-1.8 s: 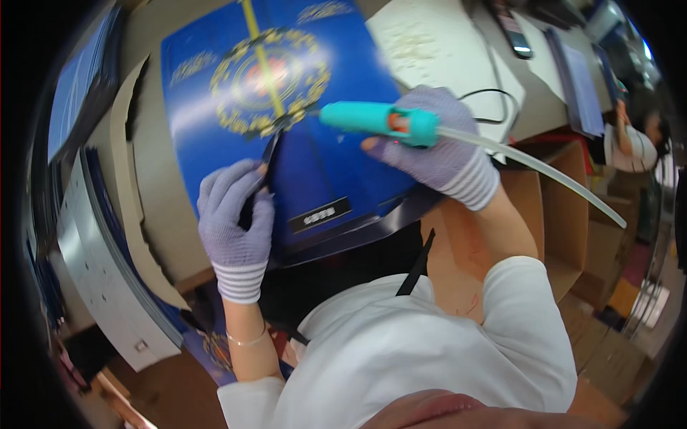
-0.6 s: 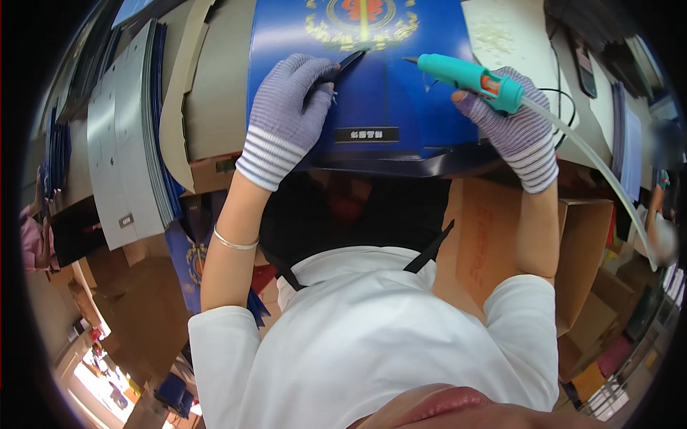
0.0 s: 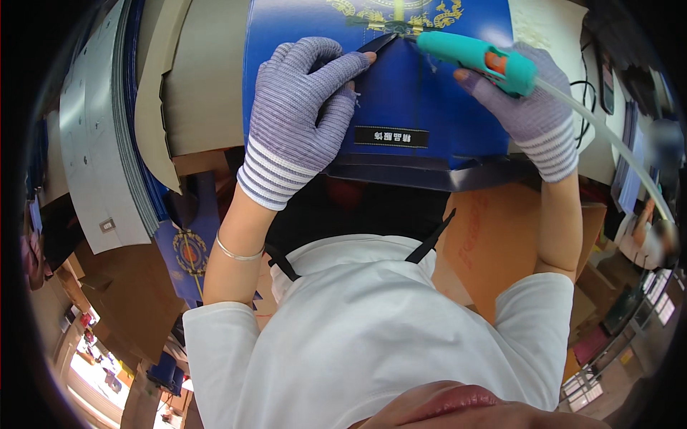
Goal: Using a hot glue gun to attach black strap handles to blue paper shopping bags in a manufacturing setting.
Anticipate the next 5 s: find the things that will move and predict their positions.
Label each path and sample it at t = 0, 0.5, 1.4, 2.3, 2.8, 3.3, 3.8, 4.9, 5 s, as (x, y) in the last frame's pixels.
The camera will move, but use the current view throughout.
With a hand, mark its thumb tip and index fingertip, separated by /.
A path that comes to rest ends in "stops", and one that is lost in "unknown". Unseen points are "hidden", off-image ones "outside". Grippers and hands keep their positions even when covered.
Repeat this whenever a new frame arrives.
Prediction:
teal hot glue gun: (485, 59) (490, 69) (497, 62) (530, 134) (524, 150) (530, 164) (532, 88) (585, 57) (581, 58)
right hand: (453, 81)/(486, 70) (455, 91)/(492, 84) (479, 85)/(499, 73) (504, 160)/(522, 146) (512, 175)/(500, 157) (529, 194)/(522, 160) (528, 119)/(521, 87) (580, 68)/(574, 59) (570, 75)/(575, 75)

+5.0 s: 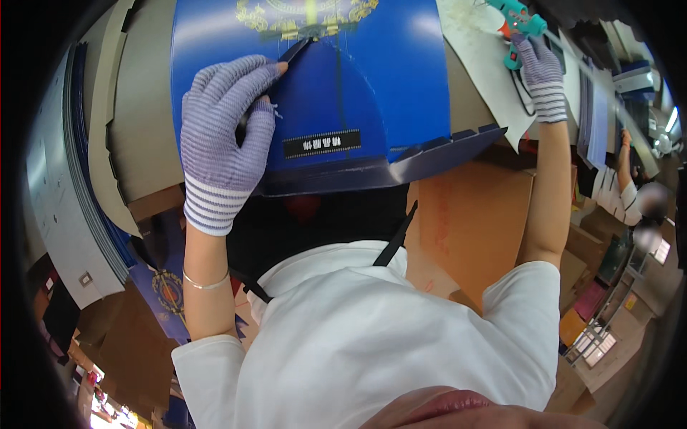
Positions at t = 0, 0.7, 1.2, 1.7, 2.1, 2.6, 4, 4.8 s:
stack of blue paper bags with straps: (167, 292) (167, 292) (167, 292) (167, 292) (167, 292) (167, 292) (167, 292) (180, 265)
left hand: (258, 97)/(278, 67) (264, 99)/(286, 72) (260, 100)/(284, 71) (262, 100)/(286, 73) (263, 100)/(289, 73) (275, 86)/(291, 57) (161, 298)/(153, 291) (162, 307)/(162, 306)
right hand: (509, 39)/(515, 38) (435, 175)/(417, 147) (404, 120)/(404, 71) (390, 105)/(376, 66) (386, 101)/(366, 68) (347, 71)/(339, 47) (201, 240)/(188, 235) (193, 236)/(194, 224)

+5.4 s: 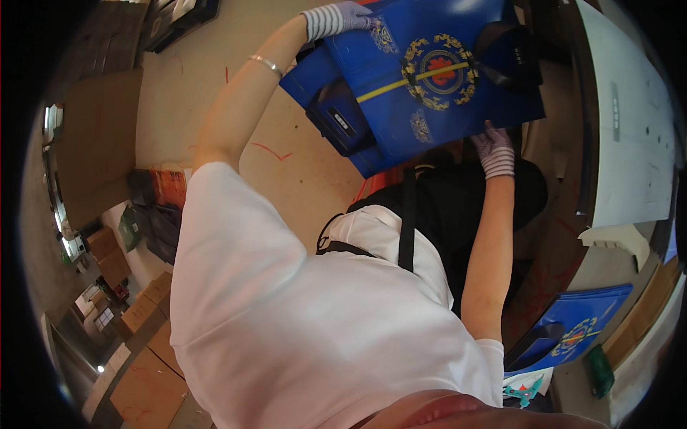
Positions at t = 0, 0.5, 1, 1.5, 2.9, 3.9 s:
stack of blue paper bags with straps: (429, 75) (404, 71) (331, 21) (390, 57) (401, 48) (397, 59)
left hand: (375, 25)/(375, 30) (310, 23)/(332, 9) (323, 84)/(319, 66) (446, 112)/(450, 110) outside/(544, 11) (296, 56)/(288, 61)
right hand: (485, 120)/(488, 115) (486, 121)/(477, 115) (515, 114)/(498, 105) (492, 107)/(498, 108) (511, 71)/(518, 59) (497, 69)/(503, 78)

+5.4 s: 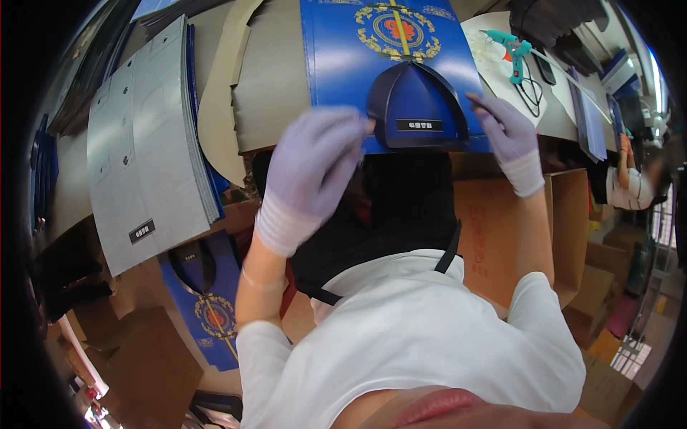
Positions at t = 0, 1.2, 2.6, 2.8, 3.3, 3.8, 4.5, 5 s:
teal hot glue gun: (513, 50) (513, 50) (513, 50) (513, 50) (513, 50) (531, 49) (459, 112) (465, 110)
blue paper bag with gold emblem: (399, 62) (405, 67) (226, 303) stops
black paper strap with tan back: (423, 143) (419, 137) (240, 356) stops
black paper strap with tan back: hidden hidden hidden hidden (224, 44) (292, 17) (412, 83) (411, 82)
left hand: (350, 151)/(367, 126) (366, 105)/(345, 94) (111, 294)/(111, 297) (166, 123)/(169, 107) (202, 104)/(189, 107) (270, 88)/(280, 67) (369, 120)/(371, 105) (370, 118)/(370, 108)
right hand: (480, 110)/(475, 96) (470, 77)/(475, 75) (470, 122)/(470, 117) (477, 110)/(474, 120) (529, 92)/(529, 88) (510, 50)/(511, 48) (438, 137)/(451, 126) (444, 132)/(450, 117)

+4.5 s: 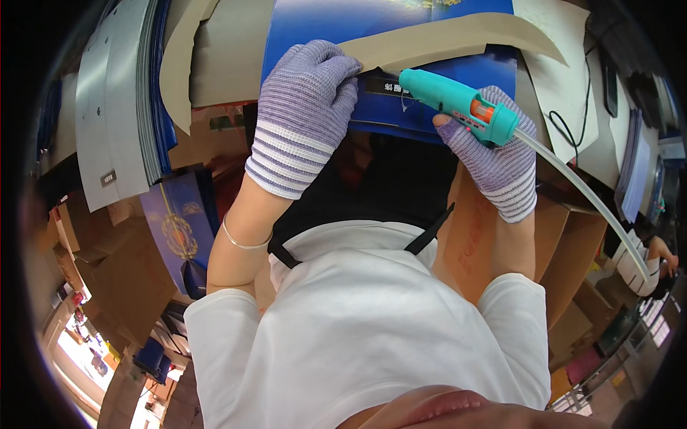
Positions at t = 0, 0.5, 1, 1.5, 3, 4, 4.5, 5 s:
teal hot glue gun: (464, 104) (472, 105) (488, 105) (508, 104) (592, 62) (583, 63) stops
black paper strap with tan back: (419, 43) (418, 41) (419, 42) (422, 44) (403, 84) (401, 139) (398, 127) (399, 126)
left hand: (346, 80)/(352, 61) (346, 78)/(349, 65) (345, 81)/(349, 66) (338, 78)/(345, 62) (309, 83)/(321, 68) (324, 144)/(349, 129) (321, 131)/(343, 118) (329, 133)/(349, 111)
right hand: (436, 123)/(460, 114) (444, 120)/(462, 102) (457, 121)/(473, 104) (471, 117)/(493, 106) (580, 58)/(576, 67) (471, 159)/(463, 151) (476, 139)/(455, 126) (476, 134)/(453, 125)

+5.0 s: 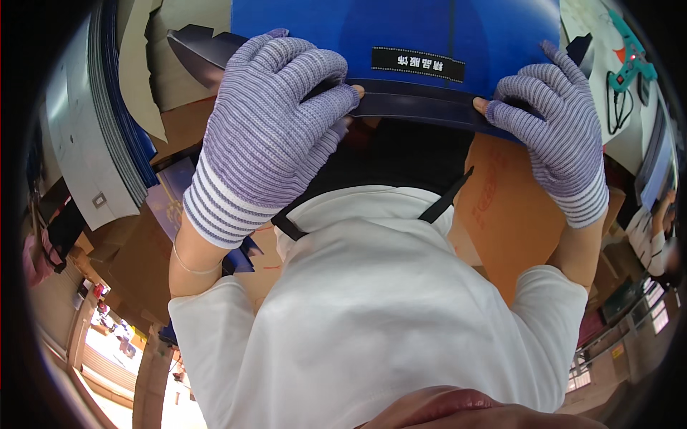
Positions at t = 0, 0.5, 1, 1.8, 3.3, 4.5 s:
black paper strap with tan back: (416, 103) (397, 96) (405, 97) (387, 96) (373, 95) (390, 89)
left hand: (328, 113)/(352, 86) (332, 112)/(346, 80) (334, 109)/(354, 80) (320, 102)/(337, 55) (230, 44)/(246, 16) outside
right hand: (509, 114)/(483, 102) (435, 116)/(406, 99) (486, 110)/(454, 94) (481, 110)/(438, 82) (535, 57)/(516, 23) (473, 0)/outside

